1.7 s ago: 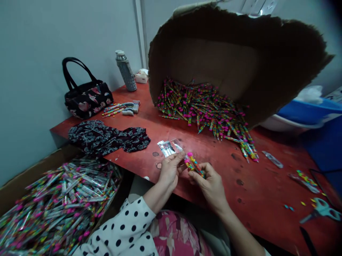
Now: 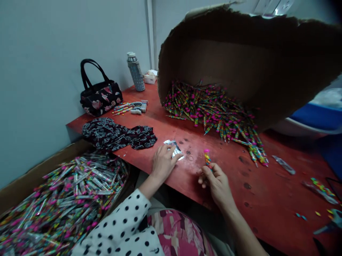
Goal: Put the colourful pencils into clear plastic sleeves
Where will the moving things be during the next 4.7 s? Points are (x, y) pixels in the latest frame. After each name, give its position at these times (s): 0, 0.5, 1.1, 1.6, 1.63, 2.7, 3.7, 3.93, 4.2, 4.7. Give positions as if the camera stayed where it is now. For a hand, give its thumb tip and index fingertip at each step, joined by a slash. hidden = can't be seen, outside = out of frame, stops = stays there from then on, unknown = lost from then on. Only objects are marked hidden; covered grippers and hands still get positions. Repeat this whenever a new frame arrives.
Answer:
colourful pencil with pink cap: (208, 162) (198, 150) (205, 149) (198, 176) (198, 176) (188, 161) hidden hidden hidden hidden
clear plastic sleeve: hidden (185, 152) (193, 161) (186, 156) (187, 156) (187, 159) hidden hidden hidden hidden
clear plastic sleeve: hidden hidden hidden hidden hidden hidden (184, 154) (190, 157) (193, 159) (183, 155)
left hand: (180, 156)/(178, 148) (188, 162)/(191, 158) (195, 164)/(196, 167) (189, 154)/(188, 157) (189, 154)/(188, 157) (195, 167)/(195, 171) (187, 161)/(191, 157) (190, 161)/(191, 158) (195, 163)/(193, 169) (185, 158)/(184, 162)
right hand: (204, 167)/(204, 171) (195, 157)/(197, 163) (195, 153)/(200, 156) (200, 185)/(199, 182) (200, 184)/(198, 181) (197, 175)/(200, 175) (192, 151)/(192, 151) (194, 151)/(196, 148) (196, 148)/(198, 147) (221, 124)/(228, 119)

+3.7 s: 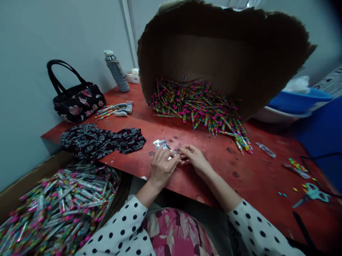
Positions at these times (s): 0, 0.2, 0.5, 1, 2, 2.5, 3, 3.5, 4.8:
clear plastic sleeve: (174, 154) (180, 156) (183, 157) (173, 155) stops
bunch of colourful pencils: hidden hidden hidden hidden (200, 155) (219, 159) (202, 163) (198, 172) (229, 156)
loose handful of colourful pencils: hidden hidden hidden (214, 118) (198, 137) stops
left hand: (178, 160)/(181, 155) (179, 160)/(181, 156) (185, 161)/(184, 167) (175, 157)/(175, 161) (172, 155)/(172, 157) stops
right hand: (181, 150)/(182, 149) (183, 149)/(185, 146) (185, 145)/(187, 144) (208, 119)/(215, 113) (208, 152)/(205, 151) (219, 161)/(213, 154) (222, 171)/(204, 157) (209, 171)/(206, 169) (230, 148)/(229, 149)

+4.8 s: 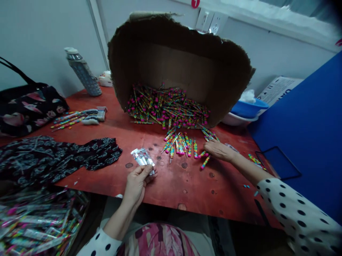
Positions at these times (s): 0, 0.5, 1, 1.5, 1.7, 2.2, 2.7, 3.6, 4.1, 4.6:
clear plastic sleeve: (151, 166) (149, 166) (153, 164) (153, 162) (152, 163) (150, 162) (142, 162) (143, 173) (107, 184) (120, 179)
colourful pencil with pink cap: hidden hidden (185, 163) (168, 169) (170, 168) (165, 166) (153, 174) (149, 181) (109, 187) (122, 181)
bunch of colourful pencils: (205, 159) (191, 157) (191, 160) (178, 167) (179, 167) (175, 168) (190, 173) (168, 184) (178, 173) (151, 191)
left hand: (151, 166)/(152, 168) (151, 165)/(151, 166) (156, 162)/(157, 164) (154, 163)/(154, 163) (156, 164)/(156, 164) (161, 167)/(160, 167) (149, 165)/(149, 164) (150, 177)/(150, 177) (118, 189)/(117, 189) (129, 184)/(129, 185)
right hand: (205, 151)/(205, 152) (192, 153)/(187, 151) (192, 163)/(191, 153) (180, 173)/(181, 161) (179, 171)/(182, 163) (174, 173)/(176, 165) (182, 176)/(182, 174) (156, 186)/(159, 179) (163, 176)/(167, 165) (137, 203)/(138, 190)

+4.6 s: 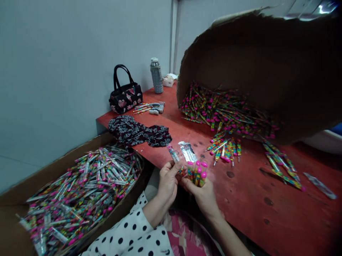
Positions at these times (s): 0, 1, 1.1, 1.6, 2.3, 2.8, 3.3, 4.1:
bunch of colourful pencils: (197, 176) (219, 167) (219, 163) (215, 152) (215, 153) (215, 151) (219, 149) (215, 178)
clear plastic sleeve: hidden hidden hidden (200, 155) (199, 158) (201, 164) (206, 165) (196, 158)
left hand: (181, 162)/(180, 163) (194, 154)/(193, 153) (193, 153)/(194, 153) (199, 164)/(200, 156) (199, 157)/(200, 162) (201, 157)/(200, 168) (203, 166)/(204, 174) (199, 154)/(198, 157)
right hand: (184, 179)/(185, 170) (206, 171)/(208, 169) (207, 165)/(210, 165) (203, 156)/(205, 155) (203, 158)/(205, 154) (202, 158)/(205, 154) (205, 154)/(210, 152) (202, 184)/(206, 176)

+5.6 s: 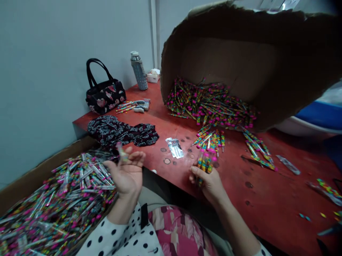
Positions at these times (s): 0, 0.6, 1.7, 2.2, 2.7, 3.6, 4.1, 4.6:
bunch of colourful pencils: (206, 164) (205, 156) (197, 147) (194, 150) (198, 158) (200, 169) (201, 169) (218, 166)
clear plastic sleeve: hidden hidden (181, 156) (180, 156) (175, 151) (181, 153) (180, 152) hidden
colourful pencil with pink cap: hidden hidden hidden hidden hidden (192, 165) (182, 156) hidden
left hand: (116, 161)/(137, 151) (182, 153)/(185, 148) (181, 157)/(183, 162) (180, 157)/(181, 161) (175, 151)/(174, 155) (193, 161)/(192, 162) (190, 163)/(187, 161) (147, 155)/(151, 146)
right hand: (192, 167)/(193, 164) (194, 156)/(195, 156) (187, 151)/(190, 151) (184, 153)/(187, 153) (189, 162)/(190, 159) (187, 172)/(188, 167) (186, 171)/(188, 170) (205, 165)/(207, 161)

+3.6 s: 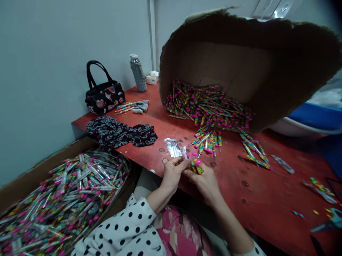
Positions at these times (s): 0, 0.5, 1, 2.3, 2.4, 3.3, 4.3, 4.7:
bunch of colourful pencils: (197, 168) (198, 168) (215, 165) (202, 152) (202, 162) (209, 171) (201, 165) (203, 160)
colourful pencil with pink cap: (189, 164) (180, 156) hidden hidden hidden hidden hidden hidden
clear plastic sleeve: (185, 154) (185, 154) (185, 154) (183, 160) (179, 156) (186, 155) (95, 152) hidden
colourful pencil with pink cap: hidden hidden hidden hidden (193, 158) (187, 159) (96, 152) hidden
left hand: (190, 161)/(189, 162) (187, 162)/(184, 161) (145, 154)/(150, 146) (186, 160)/(185, 163) (182, 156)/(182, 159) (193, 162)/(192, 166) (119, 158)/(138, 144) (180, 152)/(180, 151)
right hand: (185, 171)/(186, 166) (184, 170)/(185, 170) (202, 164)/(204, 161) (193, 154)/(194, 154) (194, 162)/(193, 159) (194, 171)/(195, 168) (187, 165)/(188, 166) (191, 161)/(193, 163)

